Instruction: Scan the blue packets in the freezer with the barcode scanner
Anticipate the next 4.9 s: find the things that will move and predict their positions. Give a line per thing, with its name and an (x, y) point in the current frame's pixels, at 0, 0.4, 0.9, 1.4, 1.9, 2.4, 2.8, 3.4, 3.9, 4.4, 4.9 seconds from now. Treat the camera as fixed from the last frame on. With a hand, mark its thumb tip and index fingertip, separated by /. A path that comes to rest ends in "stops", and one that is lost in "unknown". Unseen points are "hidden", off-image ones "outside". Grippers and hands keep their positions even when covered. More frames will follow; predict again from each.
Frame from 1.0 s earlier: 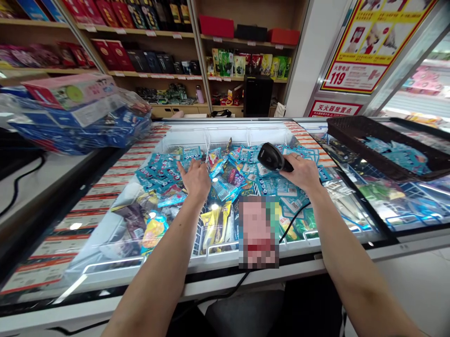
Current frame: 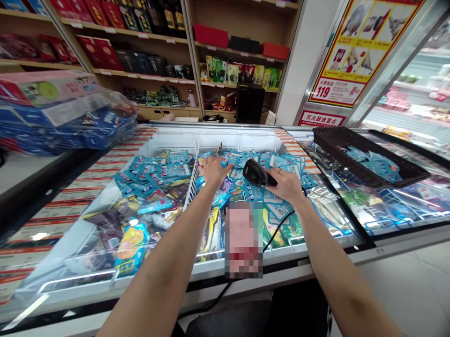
black barcode scanner: (257, 174) (257, 175) (253, 177) (250, 180) (247, 179) (245, 179) (245, 180) (254, 175) stops
blue packet: (229, 161) (223, 165) (215, 168) (215, 166) (214, 168) (214, 168) (215, 167) (201, 166) (187, 172) (178, 174) (178, 174)
left hand: (233, 164)/(225, 161) (220, 171)/(219, 163) (205, 171)/(203, 159) (205, 168)/(204, 159) (207, 168)/(205, 159) (208, 168)/(205, 159) (208, 168)/(205, 159) (209, 171)/(210, 166) (208, 173)/(206, 169) (222, 175)/(220, 169) (227, 178)/(218, 172)
right hand: (267, 182)/(265, 172) (267, 183)/(265, 173) (264, 186)/(263, 176) (261, 189)/(259, 179) (258, 188)/(257, 178) (256, 188)/(256, 179) (256, 189)/(255, 179) (262, 185)/(263, 175) stops

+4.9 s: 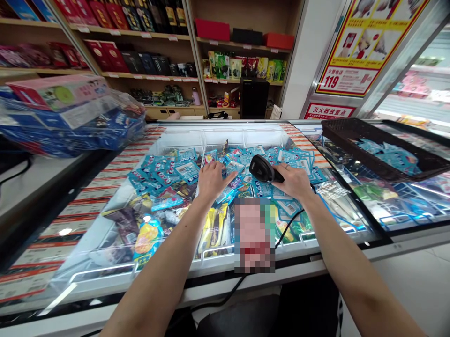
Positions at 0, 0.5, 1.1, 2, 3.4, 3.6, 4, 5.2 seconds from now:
black barcode scanner: (263, 169) (261, 172) (258, 174) (256, 175) (259, 158) (263, 156) (269, 152) (268, 156)
blue packet: (233, 168) (224, 164) (224, 163) (226, 163) (201, 165) (193, 168) (202, 168) (202, 168)
blue packet: hidden hidden hidden hidden hidden hidden (244, 172) (235, 167)
left hand: (235, 174)/(226, 168) (223, 170)/(220, 156) (221, 169)/(220, 155) (222, 170)/(221, 155) (204, 168)/(190, 154) (216, 166)/(210, 152) (245, 175)/(249, 166) (242, 177)/(237, 162)
right hand: (273, 179)/(272, 169) (271, 181)/(271, 172) (269, 183)/(268, 173) (267, 183)/(266, 173) (268, 167)/(269, 157) (269, 167)/(271, 157) (275, 163)/(278, 153) (275, 167)/(277, 157)

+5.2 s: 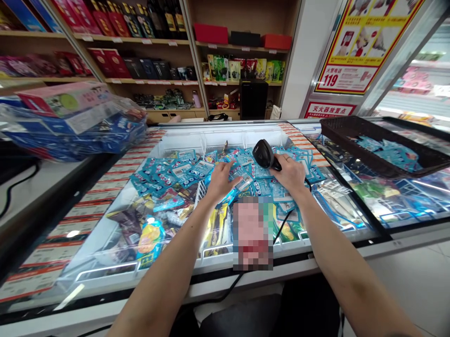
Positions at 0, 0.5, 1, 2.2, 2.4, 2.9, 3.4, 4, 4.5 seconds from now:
black barcode scanner: (265, 155) (258, 160) (252, 170) (256, 164) (258, 163) (259, 163) (259, 163) (256, 164) (256, 167)
blue packet: (233, 168) (226, 162) (226, 163) (201, 167) (200, 170) (193, 167) (195, 165) (195, 165) hidden
blue packet: hidden hidden hidden hidden hidden hidden (235, 161) (227, 162) (220, 161)
left hand: (240, 177)/(235, 162) (221, 165)/(212, 163) (221, 165)/(212, 162) (211, 166)/(203, 157) (223, 172)/(225, 172) (219, 168)/(219, 163) (240, 172)/(244, 165) (236, 169)/(227, 157) (220, 162)/(210, 157)
right hand: (272, 167)/(275, 156) (266, 170)/(267, 159) (262, 177)/(261, 167) (266, 174)/(266, 164) (267, 172)/(268, 162) (268, 172)/(269, 161) (268, 172)/(268, 161) (265, 174)/(266, 165) (264, 176)/(264, 166)

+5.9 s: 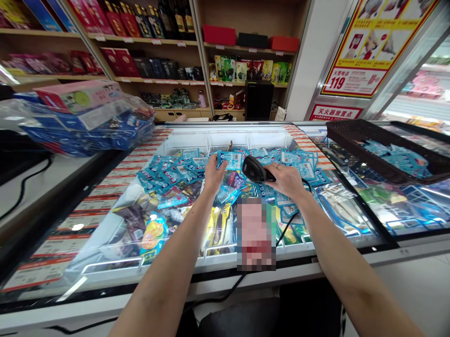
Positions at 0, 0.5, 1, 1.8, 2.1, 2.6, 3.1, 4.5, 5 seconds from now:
black barcode scanner: (256, 170) (257, 169) (259, 168) (269, 160) (268, 160) (266, 163) (262, 167) stops
blue packet: (230, 161) (221, 159) (218, 160) (213, 159) (213, 159) (213, 159) hidden hidden hidden
blue packet: hidden hidden hidden (249, 171) (242, 169) (239, 164) (232, 160) (214, 160) (208, 162)
left hand: (227, 162)/(224, 159) (220, 162)/(211, 151) (230, 165)/(230, 167) (251, 178)/(256, 171) (248, 173)/(241, 169) (238, 169)/(228, 151) (229, 164)/(224, 157) (230, 165)/(231, 163) (225, 164)/(222, 157)
right hand: (266, 181)/(265, 170) (267, 179)/(265, 169) (268, 178)/(267, 168) (276, 170)/(279, 161) (275, 172)/(278, 161) (274, 173)/(275, 161) (271, 177)/(270, 167) stops

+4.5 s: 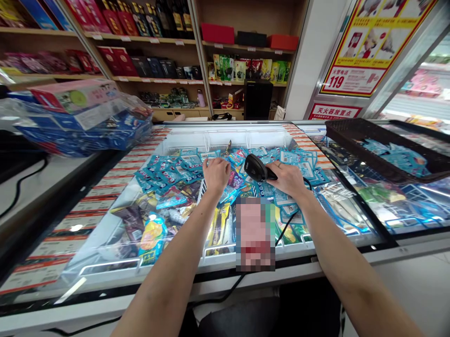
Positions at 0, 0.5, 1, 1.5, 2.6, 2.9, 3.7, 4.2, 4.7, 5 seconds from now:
black barcode scanner: (258, 168) (260, 167) (262, 164) (261, 166) (252, 176) (249, 176) (245, 175) (256, 167) (263, 168) (265, 166)
blue packet: hidden hidden (240, 173) (237, 171) (221, 173) (223, 171) (221, 171) (213, 169) (211, 172) (204, 169)
left hand: (229, 165)/(230, 163) (224, 163)/(221, 157) (244, 171)/(243, 172) (241, 169)/(242, 168) (217, 170)/(210, 166) (218, 170)/(217, 169) (219, 171)/(216, 170) (211, 170)/(202, 158) (228, 181)/(234, 178) (220, 176)/(222, 170)
right hand: (268, 177)/(267, 168) (270, 176)/(269, 166) (271, 174)/(271, 164) (270, 175)/(270, 166) (262, 182)/(261, 172) (260, 183)/(258, 174) (256, 183)/(255, 173) (265, 177)/(265, 168) (271, 177)/(272, 167) (274, 176)/(274, 166)

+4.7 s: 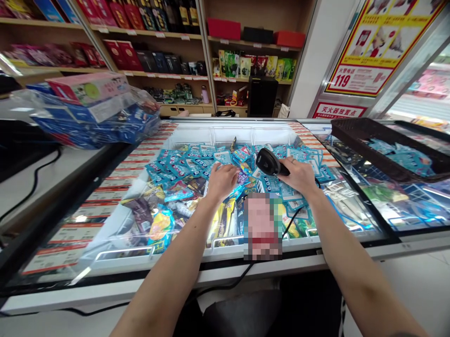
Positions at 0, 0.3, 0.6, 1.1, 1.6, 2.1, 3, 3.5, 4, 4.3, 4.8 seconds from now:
black barcode scanner: (270, 163) (272, 161) (275, 158) (275, 158) (273, 160) (271, 162) (268, 165) (265, 168) (262, 170) stops
blue packet: hidden hidden hidden (251, 172) (243, 169) (241, 170) (235, 171) (231, 163) (231, 160) stops
left hand: (236, 175)/(241, 173) (229, 170)/(230, 165) (241, 173)/(243, 166) (249, 182)/(259, 176) (241, 174)/(246, 169) (244, 176)/(236, 158) (226, 163)/(224, 159) (222, 162)/(227, 158) (227, 166)/(229, 156) stops
right hand: (278, 173)/(279, 163) (281, 171)/(282, 162) (282, 169)/(284, 158) (282, 169)/(283, 159) (280, 171)/(282, 161) (280, 172)/(280, 163) (278, 174)/(277, 165) (275, 177)/(273, 167) (272, 178)/(270, 168) stops

